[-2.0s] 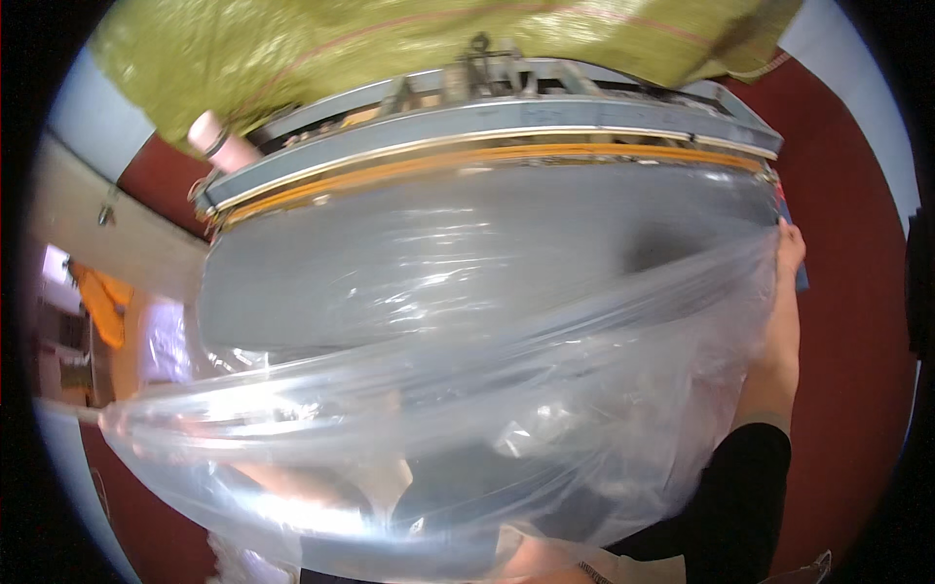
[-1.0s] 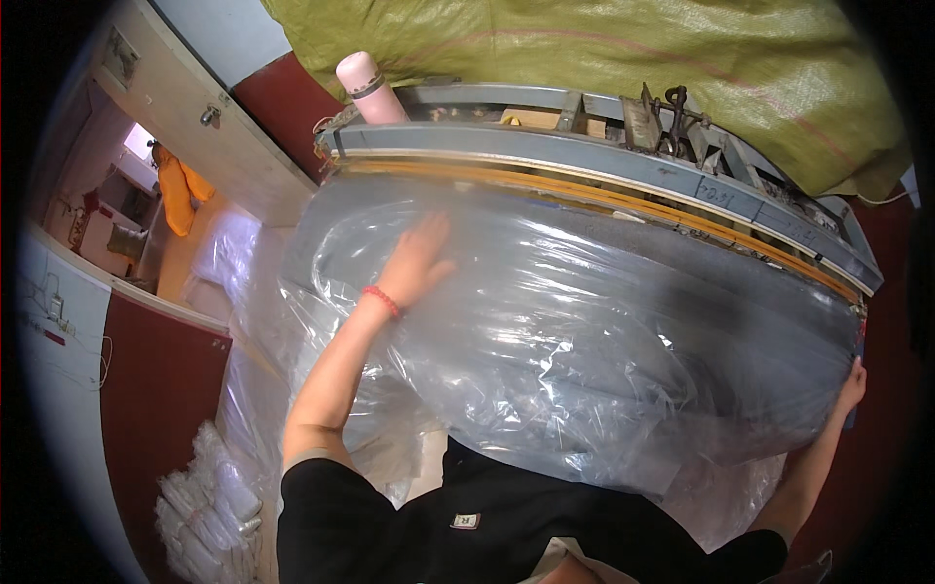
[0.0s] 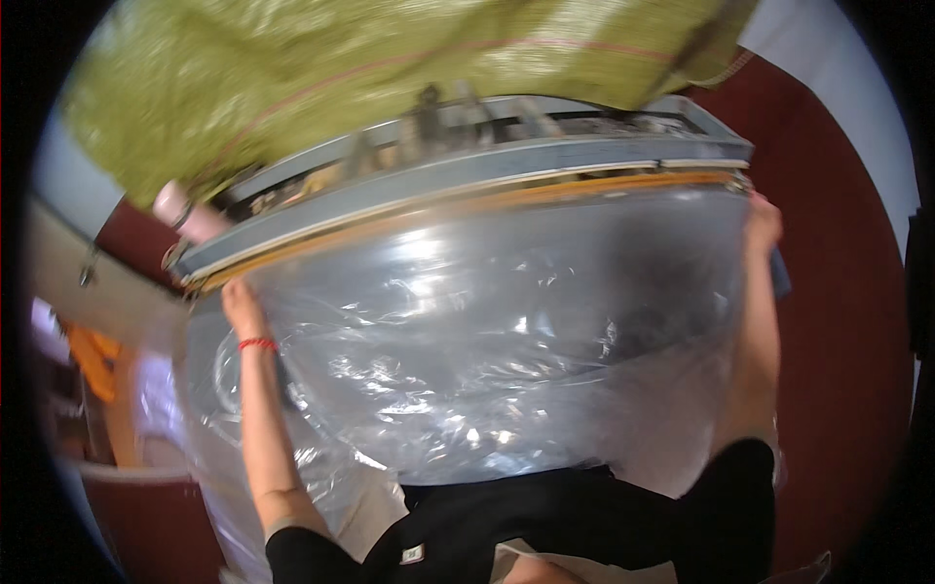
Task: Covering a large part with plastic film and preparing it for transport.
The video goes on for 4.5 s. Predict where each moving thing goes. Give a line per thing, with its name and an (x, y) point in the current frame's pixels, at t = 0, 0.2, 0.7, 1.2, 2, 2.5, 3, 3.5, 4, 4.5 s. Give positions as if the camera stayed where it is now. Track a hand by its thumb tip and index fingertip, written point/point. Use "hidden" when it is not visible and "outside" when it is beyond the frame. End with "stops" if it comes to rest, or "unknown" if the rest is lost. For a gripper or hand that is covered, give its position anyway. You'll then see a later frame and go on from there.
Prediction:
clear plastic film: (497, 343) (497, 313) (498, 308) (491, 313) (378, 411) (486, 405) (488, 362) (588, 356) (588, 361) (512, 410)
left hand: (238, 278)/(246, 283) (230, 278)/(234, 286) (227, 278)/(228, 283) (226, 280)/(229, 278) (230, 373)/(226, 364) (358, 481)/(362, 478) (166, 328)/(166, 326) (356, 266)/(357, 258) (662, 456)/(676, 445) (428, 486)/(422, 444)
right hand: (757, 198)/(755, 203) (713, 174)/(711, 183) (718, 174)/(719, 178) (726, 172)/(717, 180) (311, 333)/(310, 307) (734, 230)/(735, 230) (761, 236)/(765, 239) (774, 244)/(777, 249) (769, 241)/(772, 245) (771, 235)/(775, 238)

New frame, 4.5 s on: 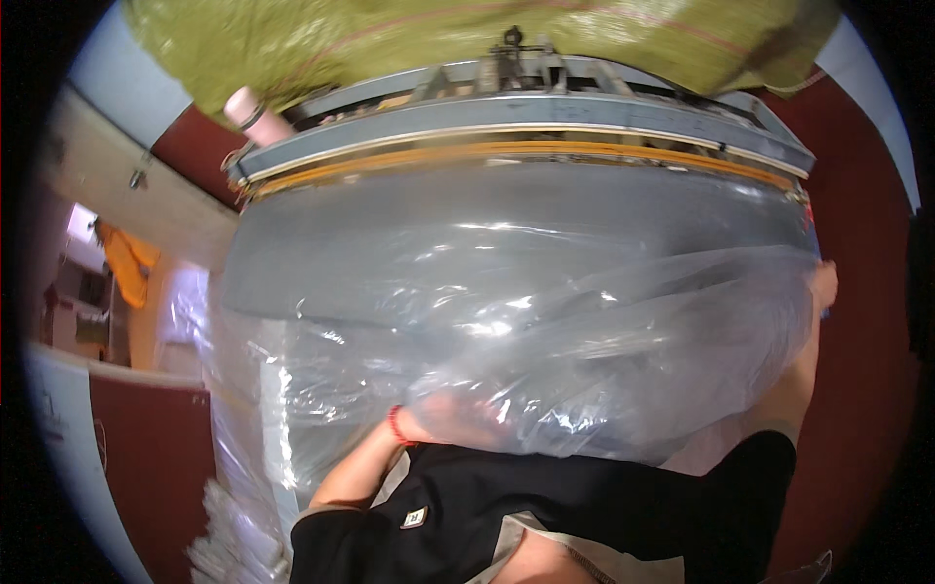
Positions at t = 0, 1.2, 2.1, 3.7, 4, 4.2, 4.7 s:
clear plastic film: (541, 358) (477, 336) (473, 331) (484, 295) (539, 273) (532, 261) (549, 253)
left hand: (440, 406)/(446, 363) (257, 326)/(259, 294) (297, 256)/(290, 257) (251, 218)/(250, 215) (232, 200)/(235, 203) (254, 207)/(257, 210) (254, 196)/(255, 199)
right hand: (821, 260)/(825, 264) (821, 256)/(824, 261) (826, 260)/(828, 263) (851, 268)/(840, 268) (823, 220)/(827, 226) (795, 200)/(795, 204) (786, 187)/(788, 194)

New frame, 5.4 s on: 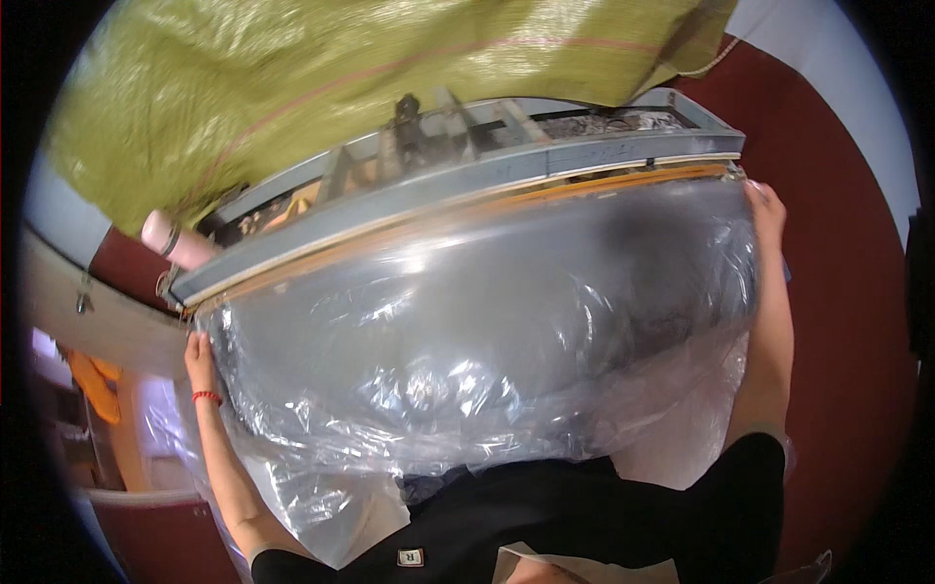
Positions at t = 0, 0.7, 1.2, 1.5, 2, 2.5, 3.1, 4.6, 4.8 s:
clear plastic film: (482, 350) (378, 438) (473, 425) (413, 437) (421, 378) (536, 369) (598, 343) (485, 380) (483, 381)
left hand: (204, 335)/(210, 345) (237, 402)/(244, 404) (301, 475)/(304, 470) (157, 432)/(155, 421) (219, 372)/(195, 353) (277, 305)/(272, 310) (693, 393)/(696, 361) (346, 383)/(333, 368) (344, 416)/(336, 402)
right hand: (750, 187)/(750, 184) (333, 349)/(318, 312) (731, 213)/(730, 210) (806, 233)/(805, 235) (775, 234)/(778, 237) (773, 239)/(773, 246) (770, 239)/(770, 241) stops

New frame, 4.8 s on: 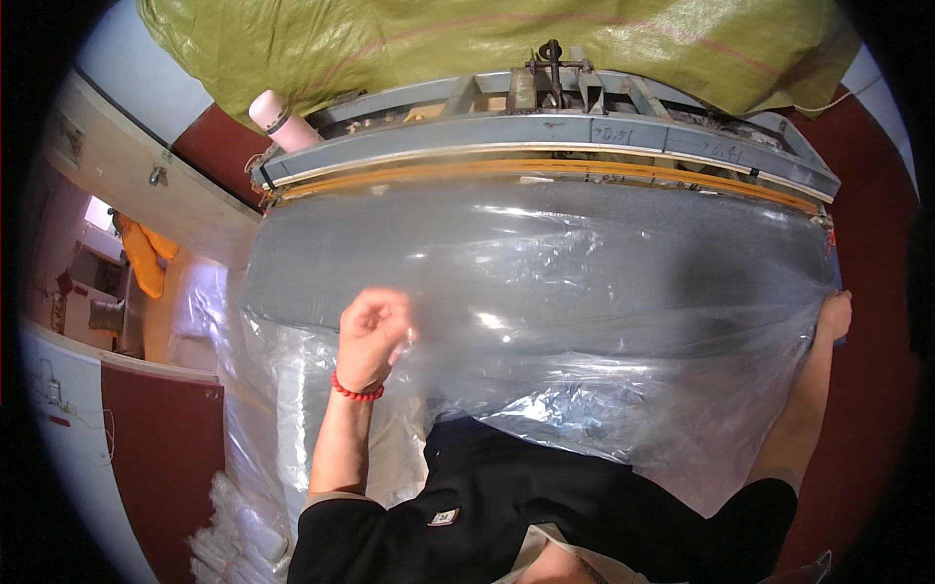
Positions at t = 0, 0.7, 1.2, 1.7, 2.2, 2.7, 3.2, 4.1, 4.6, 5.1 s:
clear plastic film: (548, 328) (551, 335) (563, 332) (578, 290) (570, 282) (557, 294) (524, 340) (501, 335) (503, 369) (504, 354)
left hand: (410, 314)/(408, 299) (421, 306)/(419, 295) (458, 216)/(447, 214) (336, 186)/(341, 194) (326, 183)/(329, 187) (328, 198)/(337, 209) (431, 239)/(437, 245) (509, 308)/(518, 296) (327, 508)/(329, 529) (287, 337)/(291, 319)
right hand: (838, 292)/(842, 297) (839, 291)/(843, 297) (857, 302)/(854, 303) (792, 209)/(790, 211) (783, 200)/(784, 205) (805, 218)/(808, 219) (651, 184)/(651, 152) (522, 190)/(511, 195) (780, 219)/(779, 222) (846, 283)/(847, 293)

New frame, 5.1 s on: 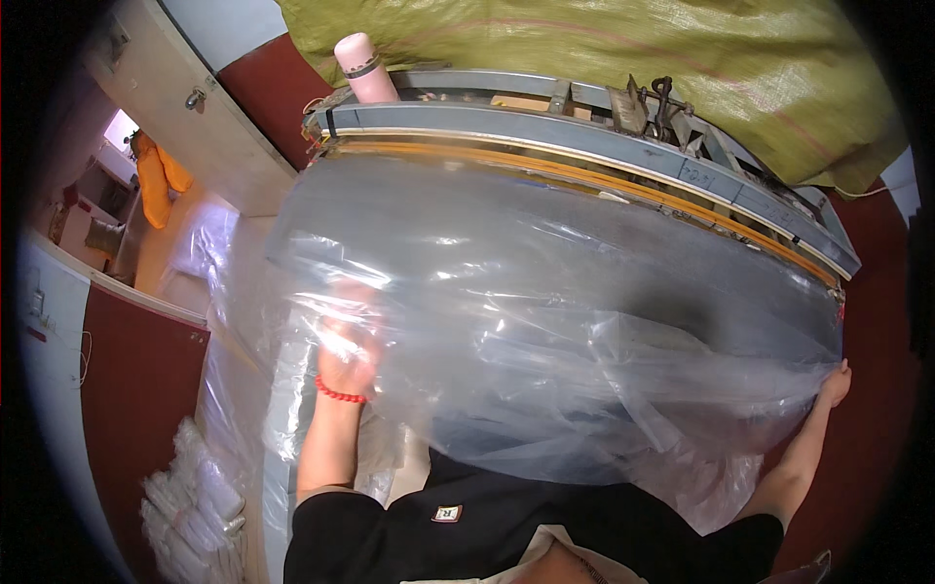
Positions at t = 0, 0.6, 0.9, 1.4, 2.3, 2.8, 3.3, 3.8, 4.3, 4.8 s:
clear plastic film: (548, 358) (551, 331) (547, 326) (554, 333) (620, 302) (626, 289) (640, 291) (631, 303) stops
left hand: (330, 297)/(336, 278) (383, 193)/(378, 183) (441, 242)/(438, 208) (446, 203)/(440, 196) (377, 147)/(379, 157) (367, 147)/(377, 149) (387, 147)/(380, 140) (370, 159)/(372, 157) (383, 145)/(381, 152) (373, 146)/(376, 151)
right hand: (846, 356)/(844, 365) (838, 356)/(838, 365) (837, 355)/(837, 362) (855, 372)/(845, 374) (824, 273)/(821, 278) (831, 285)/(832, 289) (829, 279)/(832, 282) (827, 283)/(835, 286) (821, 272)/(829, 277) (830, 280)/(825, 284)

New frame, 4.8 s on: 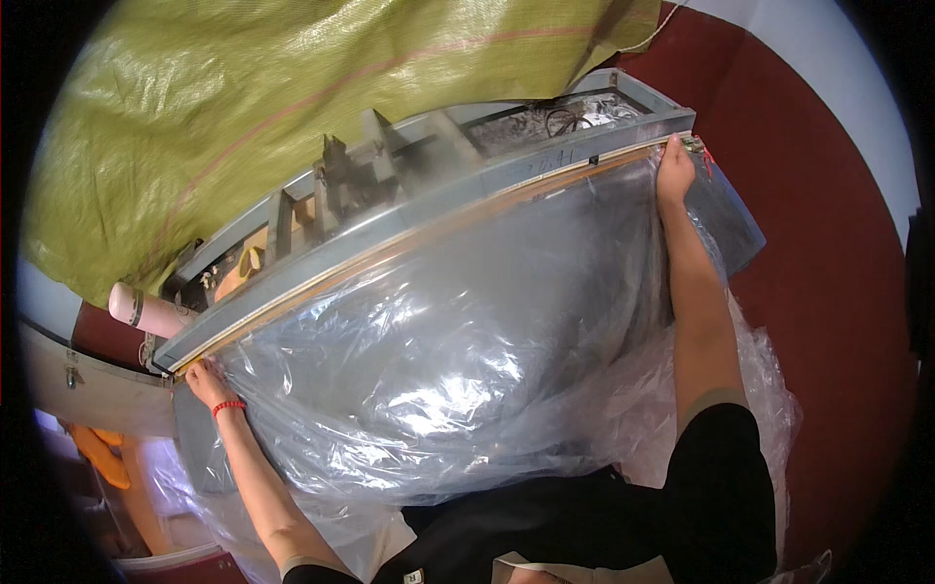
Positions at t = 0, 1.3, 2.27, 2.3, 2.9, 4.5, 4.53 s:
clear plastic film: (453, 350) (384, 435) (430, 445) (429, 445) (457, 419) (441, 406) (440, 406)
left hand: (196, 357)/(201, 359) (274, 472)/(246, 455) (234, 468)/(248, 471) (234, 461)/(247, 465) (386, 478)/(378, 469) (277, 430)/(277, 413) (278, 432)/(278, 415)
right hand: (668, 143)/(666, 150) (469, 269)/(478, 267) (601, 250)/(607, 251) (598, 252)/(605, 252) (604, 245)/(612, 246) (615, 261)/(624, 264) (615, 261)/(624, 264)

